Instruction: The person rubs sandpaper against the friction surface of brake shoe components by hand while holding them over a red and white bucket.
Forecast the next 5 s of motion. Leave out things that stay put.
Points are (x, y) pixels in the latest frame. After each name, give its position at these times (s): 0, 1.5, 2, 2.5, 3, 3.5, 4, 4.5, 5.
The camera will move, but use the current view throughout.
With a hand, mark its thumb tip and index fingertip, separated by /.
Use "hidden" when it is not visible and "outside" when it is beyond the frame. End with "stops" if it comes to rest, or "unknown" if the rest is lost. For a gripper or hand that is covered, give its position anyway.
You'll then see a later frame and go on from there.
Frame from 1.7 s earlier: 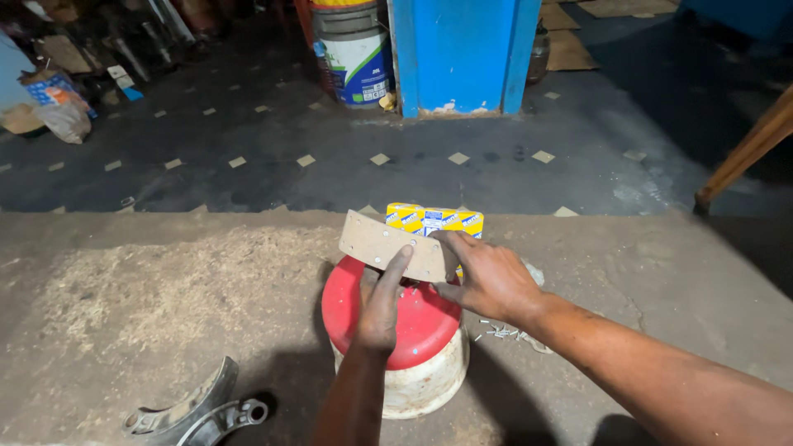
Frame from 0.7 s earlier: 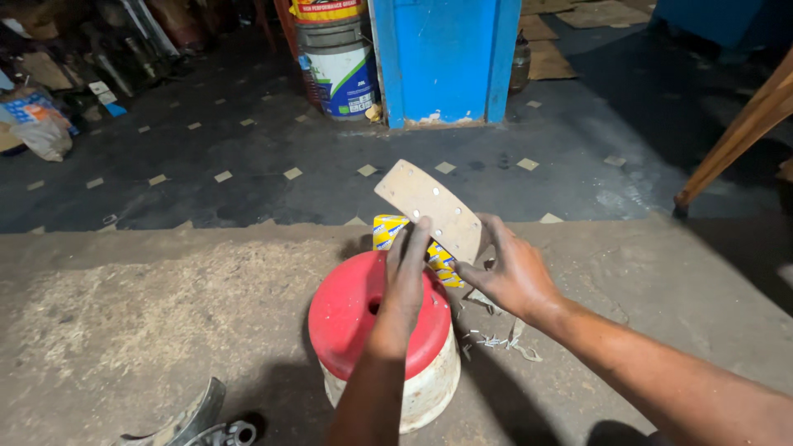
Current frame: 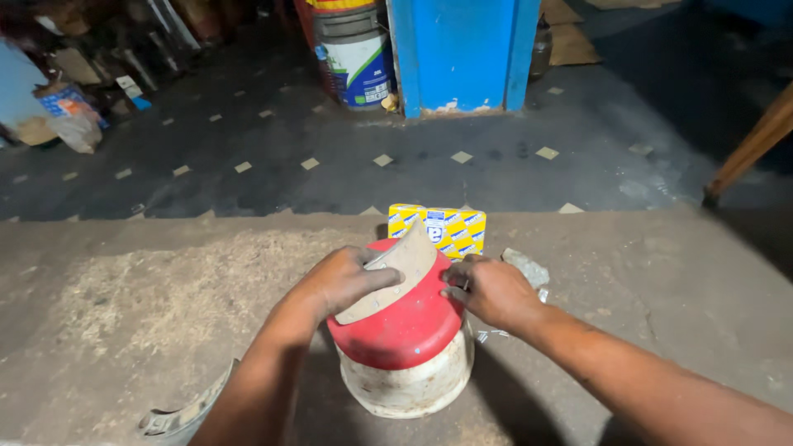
brake shoe with tan lining: (390, 273) (389, 267) (404, 277) (417, 282) (438, 259) (435, 242) (406, 260) (584, 237) (624, 278)
bare silver metal brake shoe: (232, 422) (232, 422) (232, 422) (232, 422) (232, 422) (232, 422) (232, 422) (232, 422) (310, 356)
left hand: (396, 279)/(390, 272) (396, 260)/(392, 262) (414, 254)/(409, 249) (422, 260)/(419, 246) (430, 226)/(426, 219) (402, 181)/(412, 183) (261, 332)/(236, 326) (287, 376)/(270, 369) unknown
right hand: (449, 294)/(447, 276) (437, 246)/(435, 244) (429, 253)/(432, 254) (433, 254)/(446, 239) (451, 236)/(459, 236) (433, 255)/(456, 206) (446, 261)/(460, 208) (582, 275)/(603, 231) (610, 318)/(632, 291)

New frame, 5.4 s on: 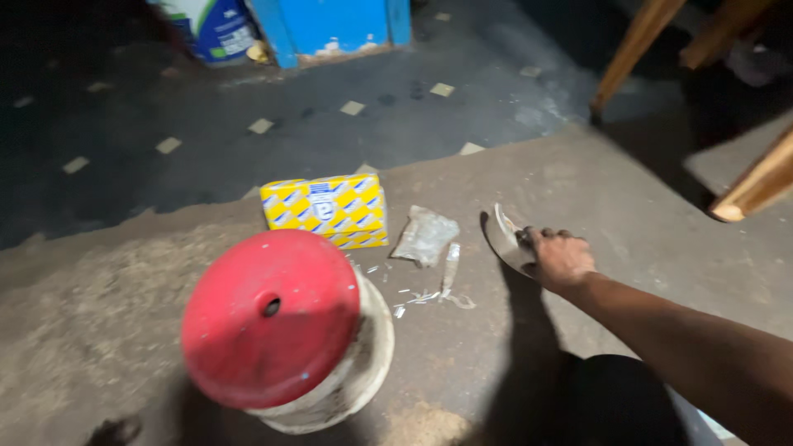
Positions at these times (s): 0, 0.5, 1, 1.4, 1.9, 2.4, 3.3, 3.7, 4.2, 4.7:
brake shoe with tan lining: (509, 244) (506, 231) (536, 260) stops
bare silver metal brake shoe: outside (172, 343) (178, 339) (138, 336) (177, 316) outside outside outside outside outside
red and white bucket: (285, 328) (285, 328) (285, 328) (285, 328) (285, 328) (240, 279) (232, 336) (279, 350) (226, 378) (226, 378)
right hand: (525, 268)/(536, 236) (492, 272)/(500, 258) (380, 248)/(371, 208) (274, 379)/(240, 301) (325, 266)/(350, 245) (288, 209)/(318, 216) (314, 218)/(339, 227) (346, 245)/(369, 248) outside/(265, 435) (291, 402)/(289, 393)

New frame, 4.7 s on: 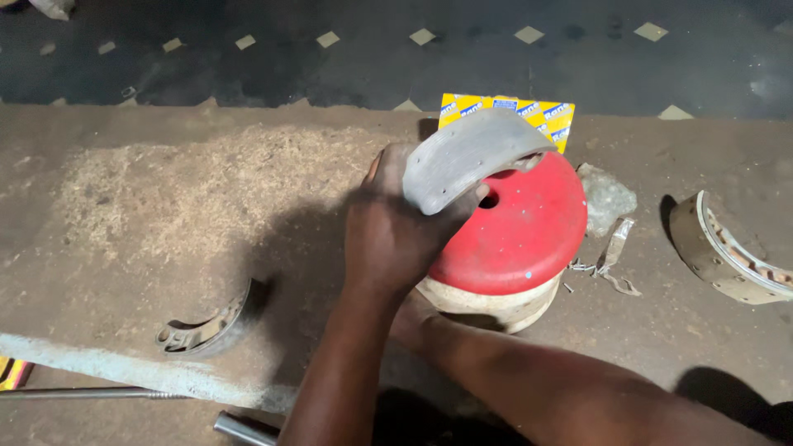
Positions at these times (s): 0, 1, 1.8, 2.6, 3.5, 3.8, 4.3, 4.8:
bare silver metal brake shoe: (471, 155) (456, 165) (464, 135) (470, 142) (461, 131) (597, 210) (732, 282) (777, 297)
red and white bucket: (502, 235) (510, 252) (492, 221) (474, 183) (495, 215) (632, 307) (736, 355) (782, 395)
left hand: (483, 192)/(428, 154) (460, 194)/(421, 162) (472, 159)/(419, 144) (451, 163)/(423, 153) (461, 149)/(428, 153) (623, 228)/(539, 208) (739, 308)/(663, 270) outside/(729, 275)
right hand: (397, 302)/(394, 293) (464, 191)/(488, 114) (499, 143)/(517, 101) (496, 144)/(518, 103) (498, 127)/(525, 100) (656, 204)/(660, 174) (786, 298)/outside outside

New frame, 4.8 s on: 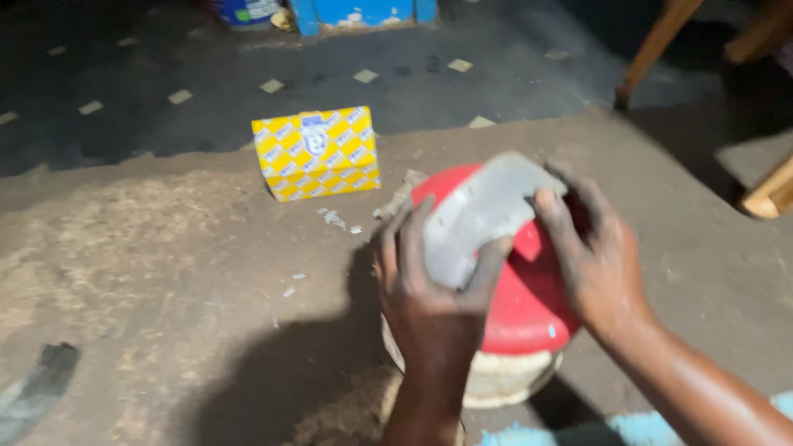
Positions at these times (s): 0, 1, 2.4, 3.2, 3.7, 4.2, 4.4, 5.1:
bare silver metal brake shoe: (486, 213) (490, 189) (504, 199) (497, 190) (493, 191) (493, 195) (501, 192) (500, 181)
red and white bucket: (508, 297) (515, 337) stops
left hand: (502, 237)/(428, 196) (503, 220)/(437, 185) (527, 239)/(455, 168) (508, 230)/(461, 177) (514, 225)/(465, 172) (506, 226)/(462, 168) (509, 227)/(458, 171) (503, 225)/(467, 163)
right hand: (542, 194)/(552, 167) (511, 231)/(545, 154) (551, 180)/(551, 141) (491, 233)/(547, 141) (536, 181)/(538, 149) (500, 244)/(539, 164) (505, 243)/(542, 160) (498, 250)/(531, 167)

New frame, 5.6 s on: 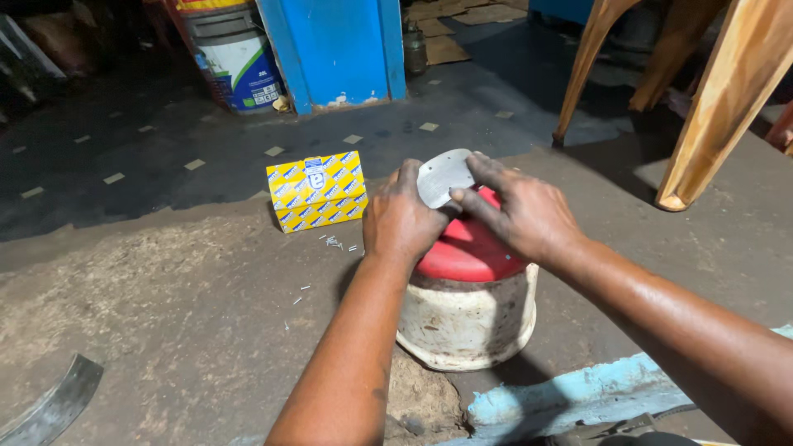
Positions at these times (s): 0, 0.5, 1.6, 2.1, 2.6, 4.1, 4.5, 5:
left hand: (453, 201)/(418, 174) (449, 197)/(415, 172) (449, 209)/(417, 182) (448, 211)/(417, 175) (444, 202)/(417, 176) (436, 212)/(410, 180) (440, 215)/(412, 185) (434, 220)/(411, 184)
right hand: (449, 212)/(465, 162) (442, 245)/(455, 172) (447, 210)/(471, 154) (436, 249)/(459, 170) (430, 253)/(452, 168) (431, 243)/(453, 166) (433, 253)/(457, 173) (436, 230)/(466, 160)

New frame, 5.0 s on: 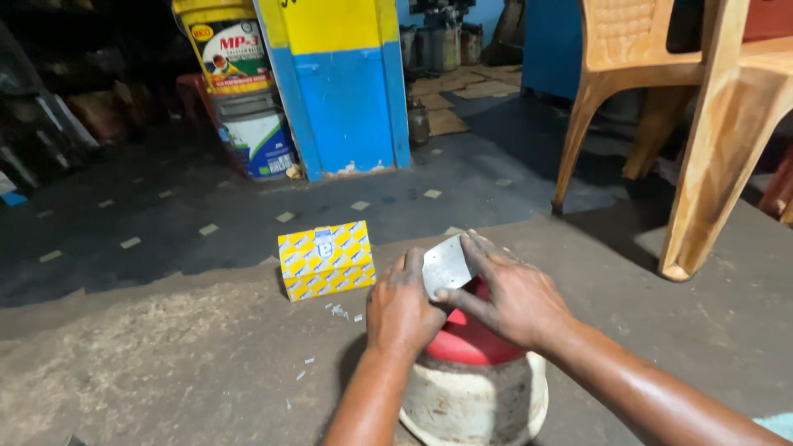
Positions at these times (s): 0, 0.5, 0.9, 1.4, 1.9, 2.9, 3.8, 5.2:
bare silver metal brake shoe: (446, 265) (449, 262) (464, 260) (474, 257) (470, 257) (463, 262) stops
left hand: (444, 295)/(422, 259) (456, 284)/(426, 257) (482, 293)/(454, 232) (486, 254)/(461, 234) (461, 242)/(458, 242) (448, 229)/(454, 227) stops
right hand: (446, 307)/(473, 238) (448, 299)/(467, 238) (473, 286)/(483, 233) (491, 279)/(494, 247) (473, 291)/(478, 232) (460, 318)/(474, 239) (460, 344)/(479, 255) (458, 330)/(470, 243)

